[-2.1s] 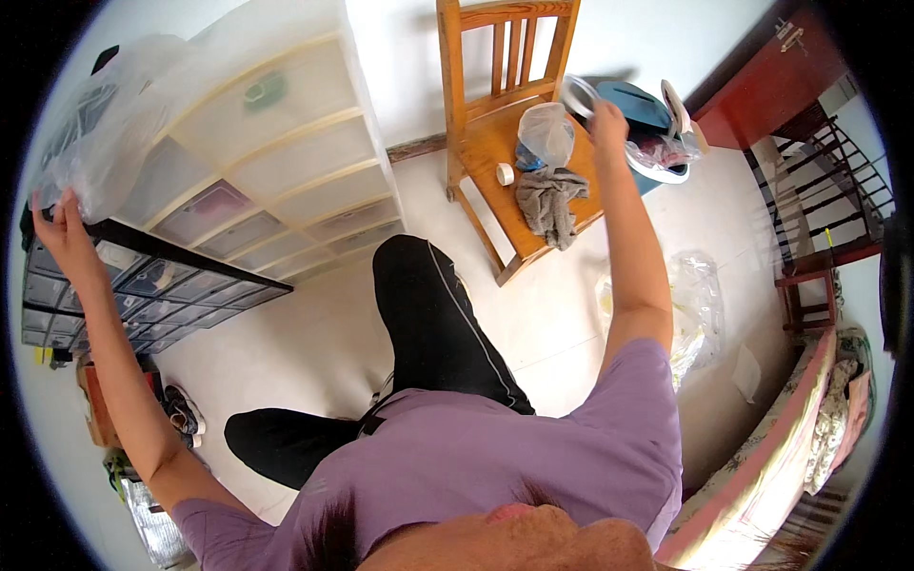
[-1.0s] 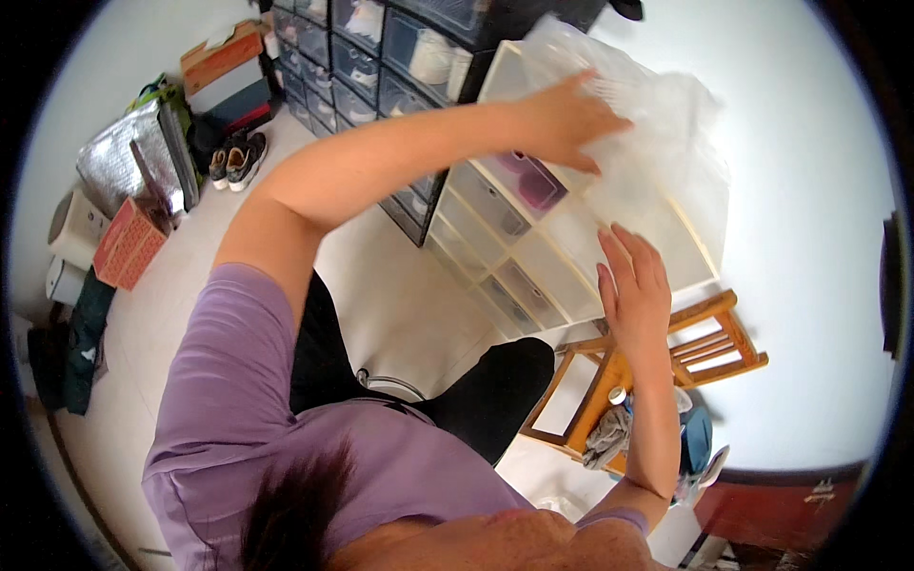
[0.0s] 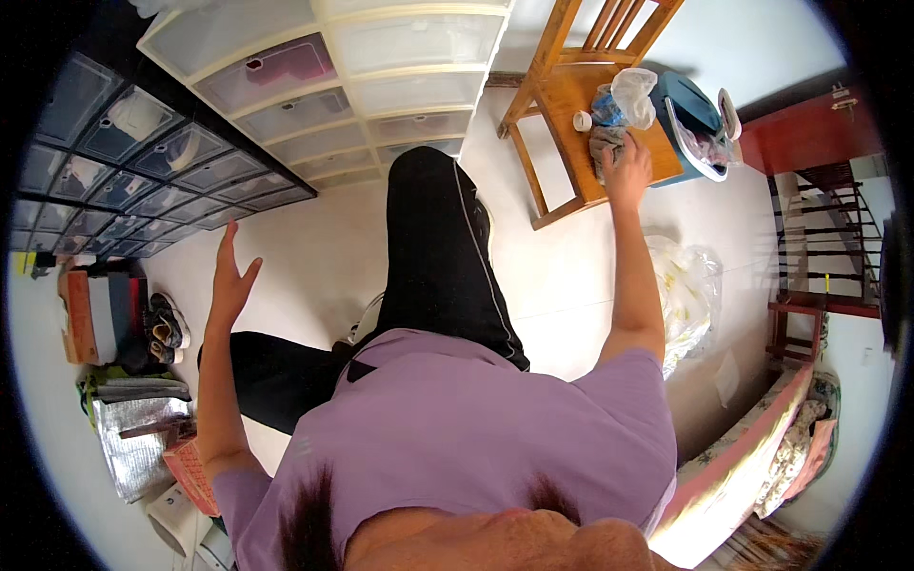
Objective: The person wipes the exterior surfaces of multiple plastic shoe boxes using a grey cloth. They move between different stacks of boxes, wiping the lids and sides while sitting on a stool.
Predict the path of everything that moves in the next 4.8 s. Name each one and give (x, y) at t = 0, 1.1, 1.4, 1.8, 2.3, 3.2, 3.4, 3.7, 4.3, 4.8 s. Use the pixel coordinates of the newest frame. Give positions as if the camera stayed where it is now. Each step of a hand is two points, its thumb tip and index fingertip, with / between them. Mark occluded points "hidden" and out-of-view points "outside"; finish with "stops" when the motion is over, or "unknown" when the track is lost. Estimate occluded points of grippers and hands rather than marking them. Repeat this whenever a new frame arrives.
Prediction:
grey cloth: (607, 146) outside outside (411, 16) (415, 25) (353, 61) (465, 55) (371, 67) (422, 60) (246, 97)
large clear plastic bag: (154, 6) outside outside outside outside outside outside outside outside outside
left hand: (254, 260)/(232, 220) outside outside outside outside outside stops
right hand: (607, 149)/(626, 133) (393, 0)/outside outside (432, 2)/outside (435, 18)/outside (370, 44)/(343, 30) (487, 41)/(502, 10) (369, 77)/(356, 49) (429, 56)/(425, 22) (228, 102)/(200, 105)

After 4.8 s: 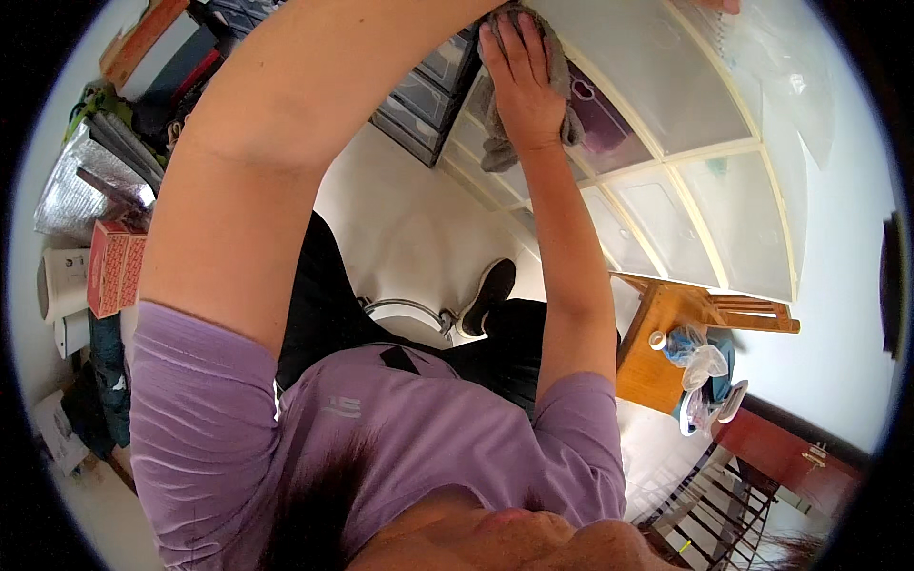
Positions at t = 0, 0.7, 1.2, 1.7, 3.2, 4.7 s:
grey cloth: (526, 86) (570, 250) (459, 272) (446, 322) (668, 238) (588, 258)
large clear plastic bag: (785, 79) (795, 115) hidden hidden hidden hidden
left hand: (726, 3)/outside (684, 89)/(731, 40) (445, 255)/(451, 238) (466, 301)/(472, 283) (435, 240)/(444, 200) unknown
right hand: (506, 64)/(485, 33) (616, 246)/(628, 230) (512, 264)/(520, 238) (474, 311)/(446, 287) (647, 244)/(695, 252) (591, 254)/(594, 270)

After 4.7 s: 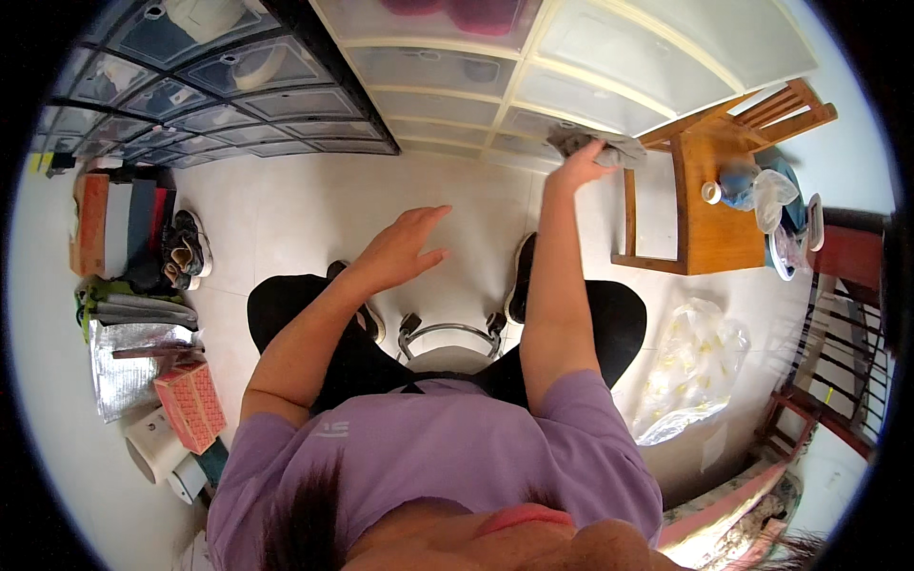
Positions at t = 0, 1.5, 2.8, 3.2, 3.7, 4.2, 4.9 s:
grey cloth: (597, 146) (461, 157) (438, 156) (453, 161) (430, 141) (403, 132) (410, 102)
right hand: (597, 140)/(611, 155) (485, 156)/(503, 154) (466, 152)/(451, 145) (480, 156)/(470, 144) (448, 136)/(445, 128) (427, 126)/(430, 121) (412, 94)/(448, 94)

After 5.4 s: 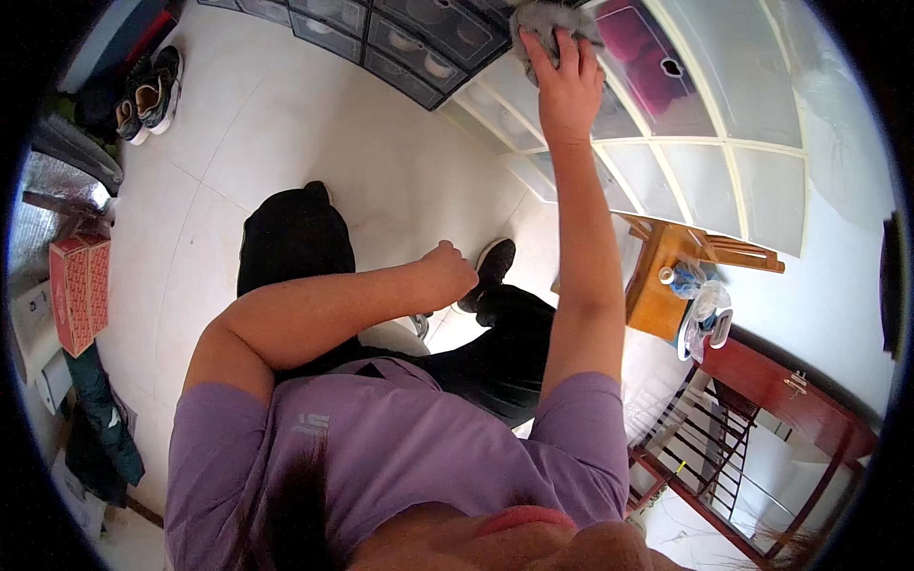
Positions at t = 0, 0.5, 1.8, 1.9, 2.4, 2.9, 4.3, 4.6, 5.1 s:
grey cloth: (551, 31) (624, 141) (716, 132) (710, 129) hidden outside outside outside (519, 4)
left hand: (446, 291)/(462, 276) (454, 283)/(461, 273) (431, 250)/(436, 231) (413, 240)/(418, 221) (394, 197)/(397, 180) (409, 238)/(414, 218) (339, 140)/(343, 125) (345, 130)/(354, 112) (330, 118)/(341, 95)
right hand: (544, 75)/(536, 39) (627, 168)/(615, 128) (716, 170)/(724, 117) (710, 168)/(729, 112) unknown

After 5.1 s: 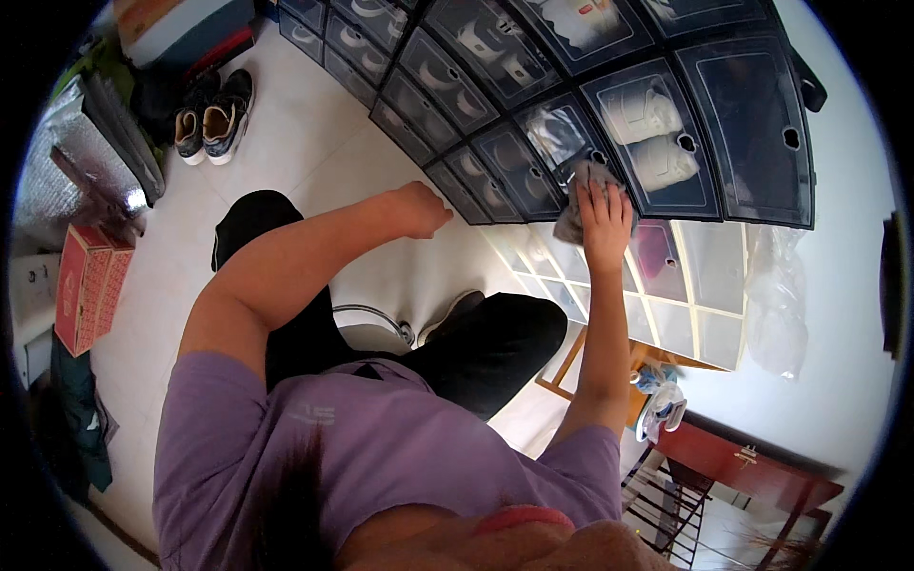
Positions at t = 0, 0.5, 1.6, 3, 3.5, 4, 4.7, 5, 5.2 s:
grey cloth: (591, 197) (557, 116) (657, 228) (669, 319) (676, 301) (649, 338) (622, 325) (615, 298) (585, 252)
left hand: (424, 238)/(433, 219) (425, 236)/(433, 218) (395, 230)/(411, 209) (398, 228)/(412, 209) (400, 228)/(414, 210) (392, 223)/(404, 205) (398, 228)/(411, 211) (389, 229)/(402, 210) (403, 234)/(417, 215)
right hand: (586, 207)/(582, 184) (566, 128)/(558, 99) (648, 243)/(668, 220) (665, 323)/(694, 322) (655, 310)/(686, 304) (659, 334)/(672, 345) (637, 330)/(657, 340) (616, 287)/(643, 296) (583, 256)/(618, 251)

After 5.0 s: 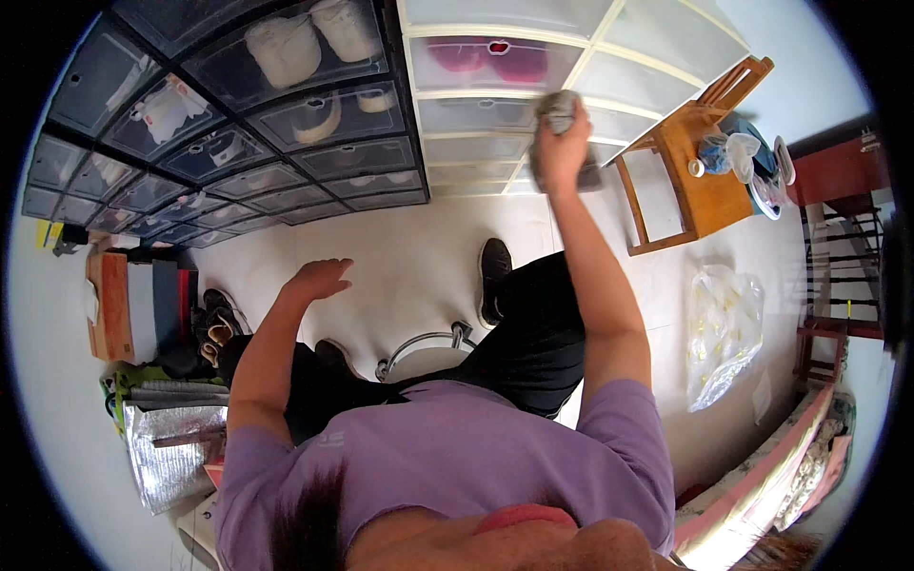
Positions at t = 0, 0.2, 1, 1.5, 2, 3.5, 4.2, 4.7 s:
grey cloth: (557, 131) (467, 137) (611, 167) (493, 168) (455, 158) (598, 185) (509, 192) (532, 193)
left hand: (346, 287)/(347, 263) (353, 281)/(355, 257) (340, 292)/(341, 266) (351, 285)/(353, 260) (349, 285)/(351, 260) (338, 208)/(344, 197) (357, 248)/(360, 236) (351, 264)/(352, 250)
right hand: (545, 122)/(577, 98) (474, 140)/(489, 100) (629, 144)/(644, 147) (500, 154)/(517, 139) (452, 151)/(474, 134) (607, 182)/(612, 178) (509, 190)/(526, 183) (530, 189)/(554, 186)

